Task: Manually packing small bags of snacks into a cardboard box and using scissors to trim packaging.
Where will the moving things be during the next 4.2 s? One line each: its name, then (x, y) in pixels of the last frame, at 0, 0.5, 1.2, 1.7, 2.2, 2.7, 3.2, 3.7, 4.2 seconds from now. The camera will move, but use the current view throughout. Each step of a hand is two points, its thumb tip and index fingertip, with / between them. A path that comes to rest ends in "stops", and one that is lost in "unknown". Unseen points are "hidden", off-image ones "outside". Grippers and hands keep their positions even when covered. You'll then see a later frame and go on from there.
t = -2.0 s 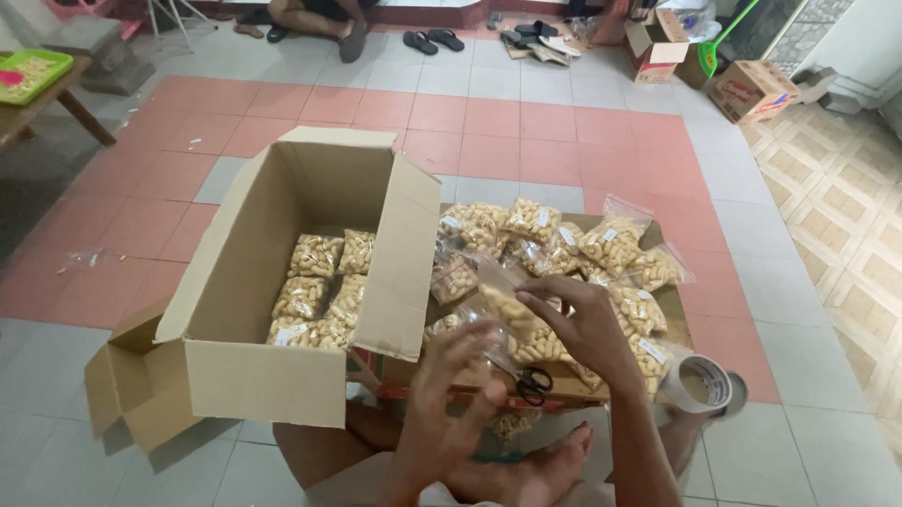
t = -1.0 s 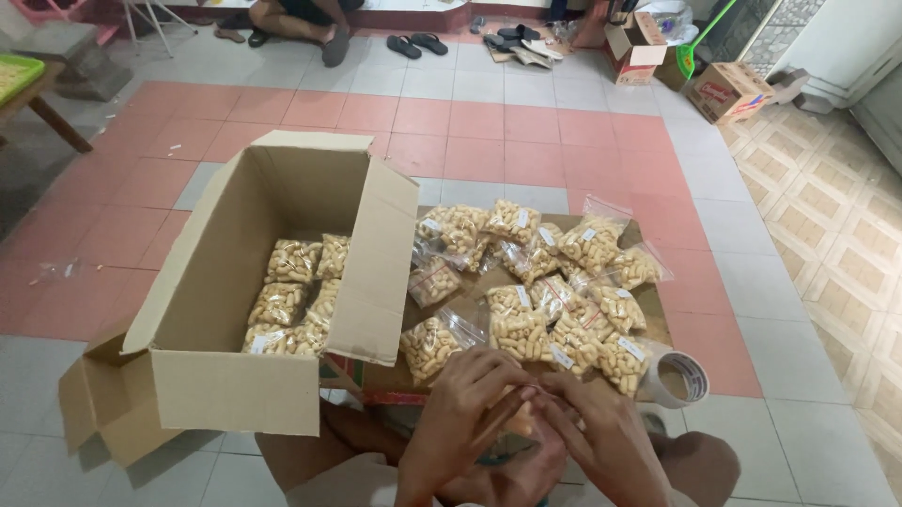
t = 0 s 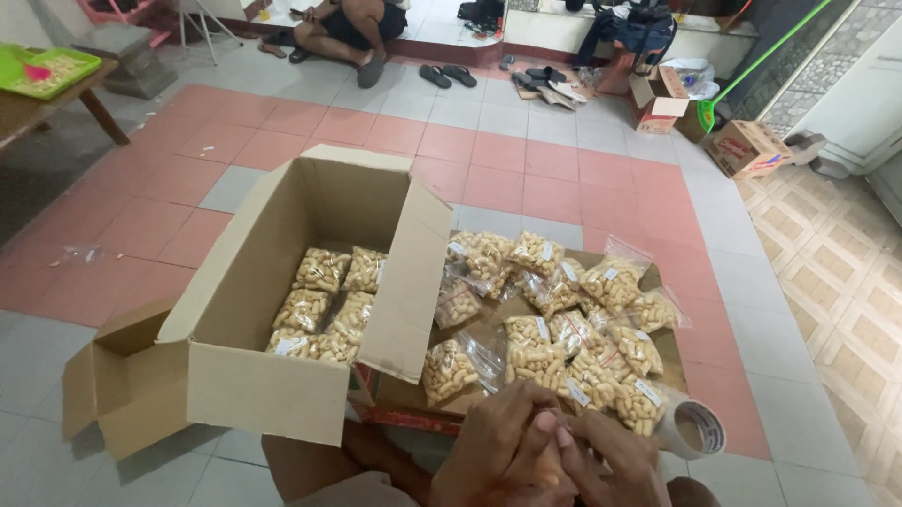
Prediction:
clear zip bag of puffed snacks: (550, 479) (543, 487) (535, 476) (545, 477) (542, 478) (526, 471) (525, 467) (528, 467) (533, 473)
left hand: (546, 409)/(552, 412) (548, 411)/(549, 418) (544, 406)/(546, 410) (554, 408)/(550, 410) (547, 410)/(551, 409) (544, 403)/(545, 399) (532, 403)/(536, 397) (538, 406)/(537, 406) (538, 416)/(537, 419)
right hand: (560, 433)/(557, 432) (565, 427)/(569, 425) (562, 418)/(558, 429) (566, 428)/(562, 417) (566, 421)/(564, 412) (554, 415)/(556, 407) (544, 413)/(541, 406) (551, 422)/(548, 421) (549, 435)/(543, 432)

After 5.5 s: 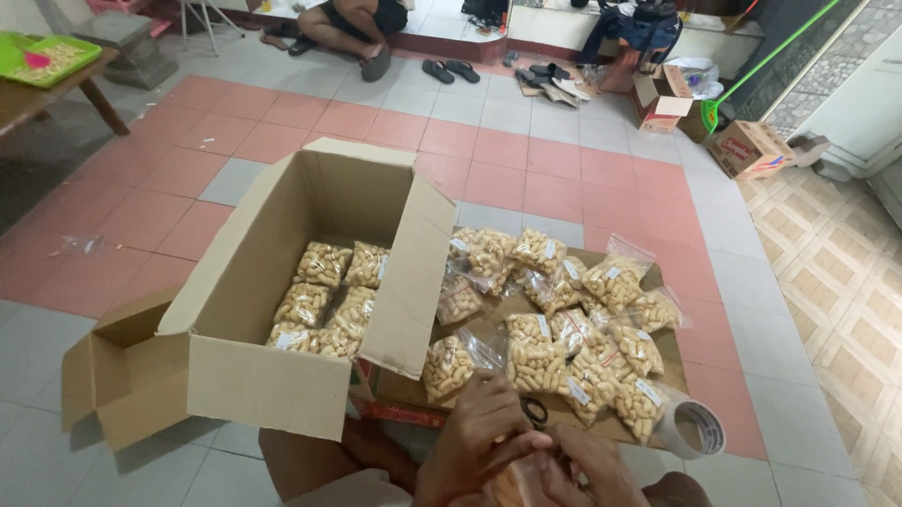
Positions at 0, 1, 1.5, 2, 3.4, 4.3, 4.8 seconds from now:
clear zip bag of puffed snacks: (514, 486) (525, 483) (516, 461) (520, 470) (522, 459) (505, 481) (496, 477)
left hand: (550, 432)/(517, 440) (518, 429)/(529, 440) (524, 400)/(525, 406) (529, 405)/(524, 420) (534, 417)/(512, 438) (508, 440)/(484, 461) (525, 441)/(502, 460)
right hand: (540, 452)/(549, 459) (548, 455)/(551, 467) (533, 414)/(529, 416) (536, 419)/(535, 421) (533, 433)/(544, 434) (507, 450)/(518, 480) (517, 458)/(522, 466)

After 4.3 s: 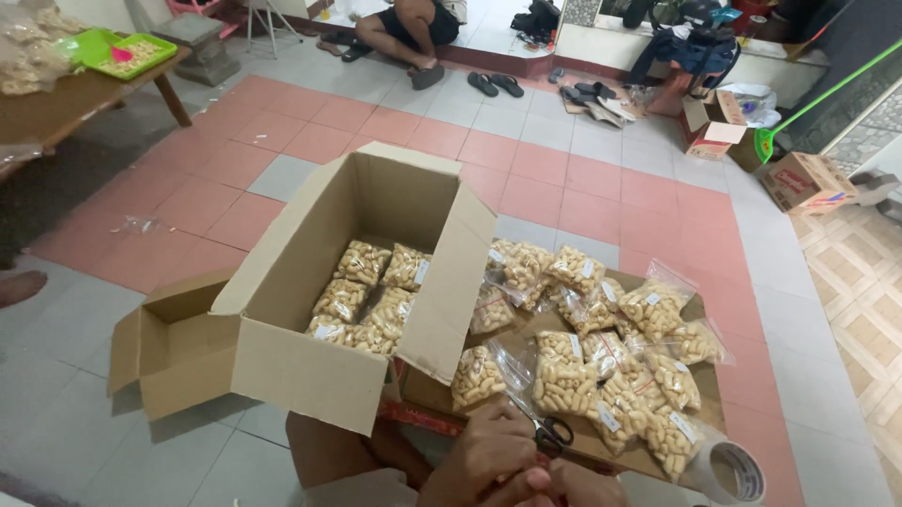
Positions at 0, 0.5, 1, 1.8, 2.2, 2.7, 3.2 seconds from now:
left hand: (546, 459)/(518, 478) (560, 463)/(533, 479) (556, 462)/(551, 481) (574, 465)/(544, 481) (571, 455)/(554, 464) (577, 468)/(537, 477) (575, 470)/(523, 474)
right hand: (537, 470)/(547, 502) (549, 479)/(552, 488) (555, 475)/(539, 476) (566, 479)/outside (560, 479)/(551, 475) (557, 487)/(549, 468) (552, 488)/(568, 501)

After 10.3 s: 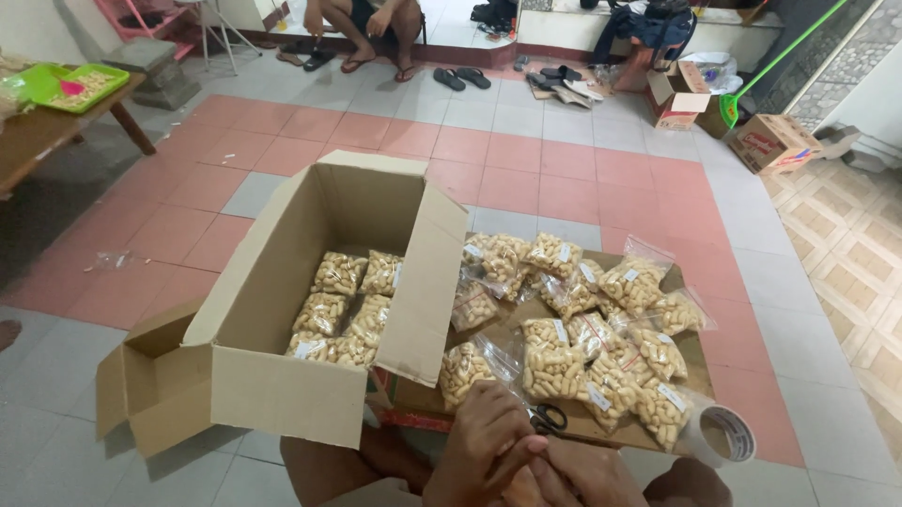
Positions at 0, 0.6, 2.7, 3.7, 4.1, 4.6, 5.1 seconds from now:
clear zip bag of puffed snacks: (521, 489) (517, 498) (502, 479) (564, 446) (585, 451) (560, 458) (551, 447)
left hand: (543, 432)/(518, 445) (546, 412)/(515, 439) (466, 425)/(444, 457) (580, 488)/(579, 421) (599, 496)/(564, 436) (571, 485)/(529, 427) (538, 433)/(524, 436)
right hand: (532, 457)/(552, 480) (531, 449)/(538, 467) (564, 502)/(543, 457) (603, 421)/(609, 416) (601, 380)/(616, 398) (543, 410)/(561, 435) (537, 401)/(536, 360)

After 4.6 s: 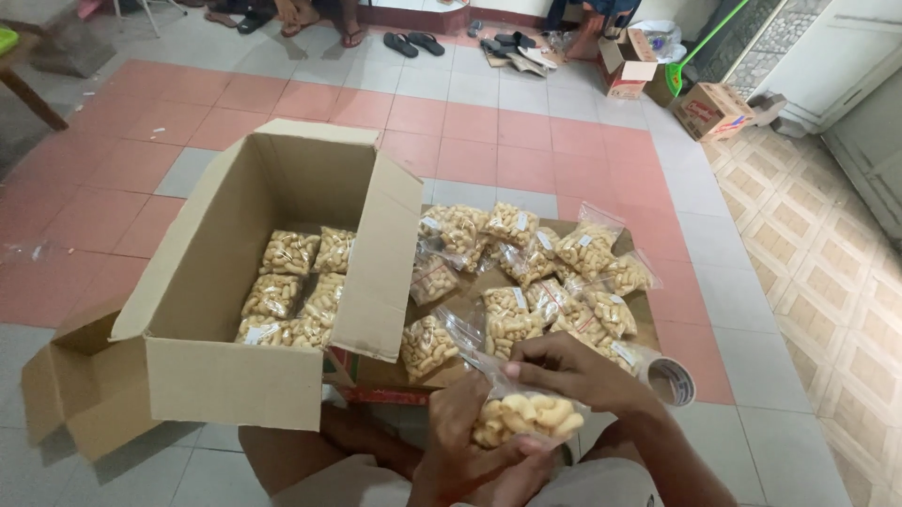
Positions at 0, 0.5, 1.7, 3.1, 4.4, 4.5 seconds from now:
clear zip bag of puffed snacks: (524, 417) (515, 408) (506, 379) (538, 391) (501, 374) (508, 378)
left hand: (535, 441)/(494, 390) (501, 395)/(489, 400) (472, 394)/(463, 381) (539, 399)/(527, 387) (482, 374)/(477, 375) (473, 369)/(481, 372)
right hand: (506, 373)/(525, 395) (500, 365)/(498, 325) (524, 381)/(519, 369) (533, 373)/(534, 396) (507, 400)/(522, 331) (501, 384)/(537, 326)

